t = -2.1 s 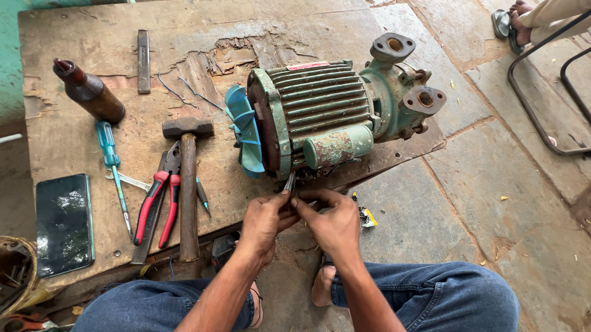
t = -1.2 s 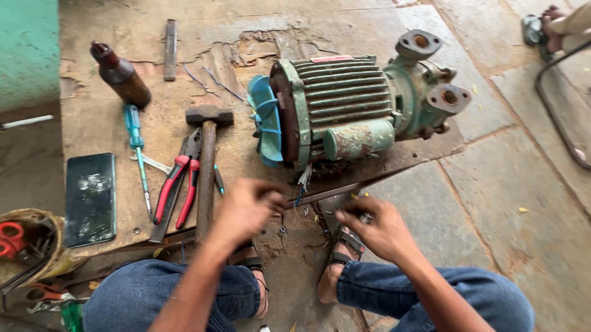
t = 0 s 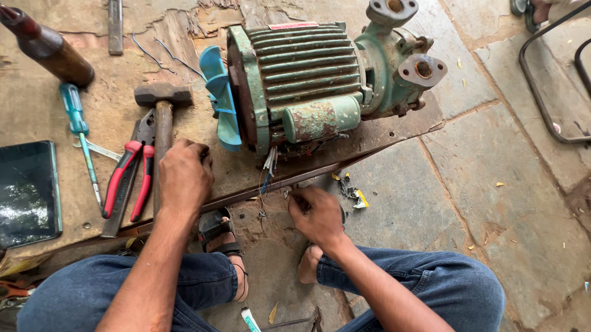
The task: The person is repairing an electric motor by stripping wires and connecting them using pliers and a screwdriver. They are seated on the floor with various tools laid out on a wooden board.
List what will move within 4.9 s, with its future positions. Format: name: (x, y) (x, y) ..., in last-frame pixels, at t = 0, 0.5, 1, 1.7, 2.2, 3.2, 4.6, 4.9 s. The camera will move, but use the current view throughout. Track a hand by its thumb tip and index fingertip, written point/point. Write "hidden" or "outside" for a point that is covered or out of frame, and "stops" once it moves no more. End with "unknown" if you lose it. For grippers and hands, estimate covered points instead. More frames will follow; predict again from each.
red-handled pliers: (139, 154) (139, 154) (139, 154) (155, 153) (144, 152) (292, 226) (295, 210) (295, 211)
left hand: (206, 156)/(205, 148) (207, 155)/(203, 141) (158, 145)/(146, 130) (145, 146)/(125, 143) (145, 155)/(132, 151) (304, 222)/(297, 212) (303, 212)/(299, 192) (304, 212)/(301, 190)
right hand: (293, 199)/(294, 193) (280, 158)/(287, 152) (283, 161)/(292, 156) (218, 168)/(219, 159) (248, 264)/(244, 248) (290, 278)/(285, 236) (318, 258)/(278, 228) (319, 260)/(282, 226)

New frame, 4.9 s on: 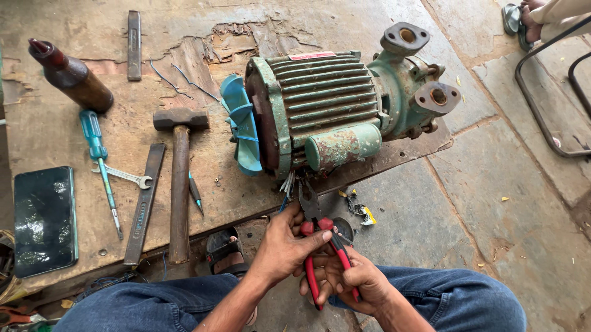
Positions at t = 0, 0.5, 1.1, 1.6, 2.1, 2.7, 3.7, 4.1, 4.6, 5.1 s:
red-handled pliers: (318, 232) (317, 230) (320, 239) (323, 252) (133, 192) stops
left hand: (329, 235)/(323, 211) (344, 228)/(330, 215) (329, 207)/(330, 211) (336, 229)/(343, 226) (164, 179)/(147, 174) (231, 176)/(218, 166) (296, 188)/(291, 177) (293, 185)/(291, 178) (298, 184)/(289, 179) (291, 182)/(288, 180)
right hand: (346, 284)/(304, 248) (315, 278)/(330, 235) (312, 289)/(340, 259) (352, 220)/(345, 220) (308, 182)/(307, 185) (300, 190)/(304, 184) (314, 192)/(311, 182) (309, 197)/(309, 185) (311, 198)/(309, 185) (313, 189)/(314, 185)

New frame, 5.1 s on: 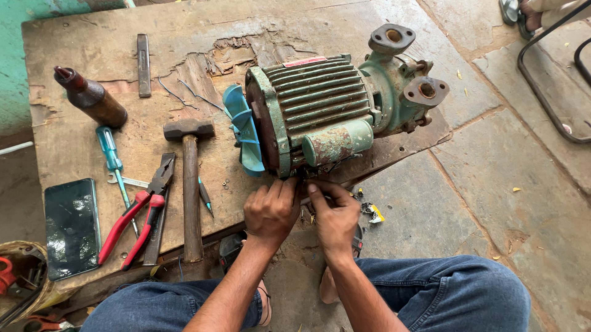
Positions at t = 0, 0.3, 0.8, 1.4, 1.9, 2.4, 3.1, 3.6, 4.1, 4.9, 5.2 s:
red-handled pliers: (147, 204) (147, 204) (147, 204) (147, 204) (147, 204) (147, 204) (147, 204) (157, 194) (281, 240) (319, 230) (320, 230)
left hand: (292, 182)/(289, 180) (292, 182)/(289, 179) (295, 183)/(290, 179) (291, 207)/(289, 197) (287, 193)/(305, 189) (271, 181)/(302, 187) (227, 174)/(215, 180) (167, 198)/(148, 192) (304, 242)/(284, 226) (335, 223)/(327, 207) (340, 224)/(327, 207)
right hand: (313, 187)/(314, 183) (315, 188)/(315, 182) (307, 185)/(309, 186) (302, 184)/(306, 182) (307, 186)/(310, 179) (306, 183)/(297, 184) (305, 182)/(305, 188) (338, 211)/(340, 216) (295, 304)/(290, 253) (341, 284)/(315, 258) (347, 280)/(330, 262)

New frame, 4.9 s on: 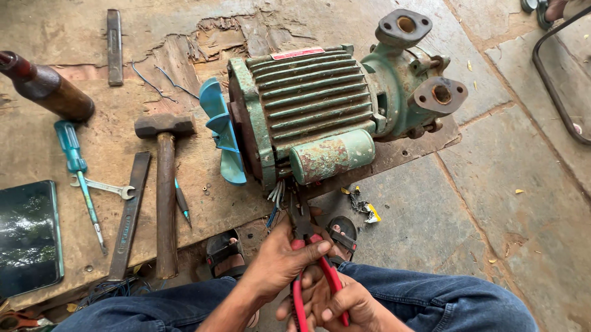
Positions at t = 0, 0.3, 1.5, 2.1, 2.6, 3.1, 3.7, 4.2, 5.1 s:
red-handled pliers: (308, 251) (310, 250) (310, 263) (310, 271) (309, 256) (311, 249) (315, 262) (291, 303) (126, 204)
left hand: (327, 245)/(319, 221) (333, 245)/(319, 221) (322, 235)/(326, 234) (317, 236)/(327, 229) (300, 239)/(332, 224) (312, 226)/(327, 229) (322, 234)/(336, 223) (314, 266)/(321, 283) (150, 206)/(131, 193)
right hand: (330, 315)/(302, 282) (337, 309)/(319, 286) (351, 314)/(335, 281) (352, 302)/(354, 281) (339, 328)/(327, 297) (330, 302)/(337, 276) (306, 317)/(330, 285) (340, 230)/(338, 223) (296, 191)/(287, 194)

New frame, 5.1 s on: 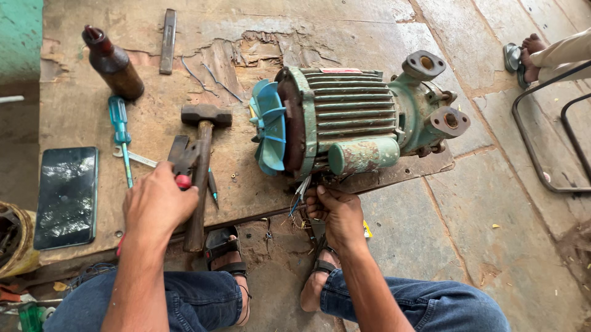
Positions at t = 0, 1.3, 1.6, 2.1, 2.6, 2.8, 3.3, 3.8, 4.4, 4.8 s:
red-handled pliers: (177, 182) (329, 241) (327, 239) (325, 244) (330, 244) (337, 247) (199, 197) (167, 178) (179, 183) (179, 183)
left hand: (193, 188)/(176, 176) (328, 242)/(346, 214) (329, 231)/(338, 212) (338, 221)/(346, 219) (342, 222)/(343, 217) (348, 233)/(353, 221) (226, 193)/(203, 176) (181, 189)/(158, 161) (222, 171)/(211, 155) (249, 173)/(242, 159)
right hand: (321, 189)/(312, 192) (357, 293)/(314, 257) (330, 290)/(316, 267) (346, 293)/(340, 266) (342, 297)/(367, 276) (366, 239)/(362, 244) (324, 185)/(309, 195) (314, 191)/(309, 190) (318, 189)/(313, 188) (320, 186)/(319, 188)

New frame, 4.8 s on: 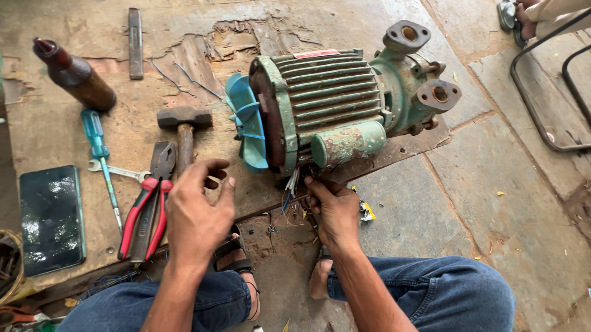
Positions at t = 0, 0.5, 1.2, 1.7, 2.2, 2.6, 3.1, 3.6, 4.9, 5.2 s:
red-handled pliers: (155, 191) (155, 191) (155, 191) (155, 191) (155, 191) (155, 191) (155, 191) (155, 191) (299, 287) (337, 261)
left hand: (230, 178)/(222, 163) (172, 162)/(157, 148) (164, 158)/(155, 147) (292, 212)/(297, 197) (289, 209)/(290, 201) (288, 210)/(288, 198) (289, 206)/(289, 200) (148, 179)/(143, 177) (194, 170)/(186, 163) (207, 166)/(193, 155)
right hand: (309, 181)/(309, 183) (234, 239)/(236, 239) (229, 200)/(228, 187) (306, 182)/(313, 176) (307, 183)/(314, 179) (308, 190)/(315, 185) (307, 206)/(304, 197) (233, 234)/(234, 222) outside/(292, 305) (363, 306)/(314, 253)

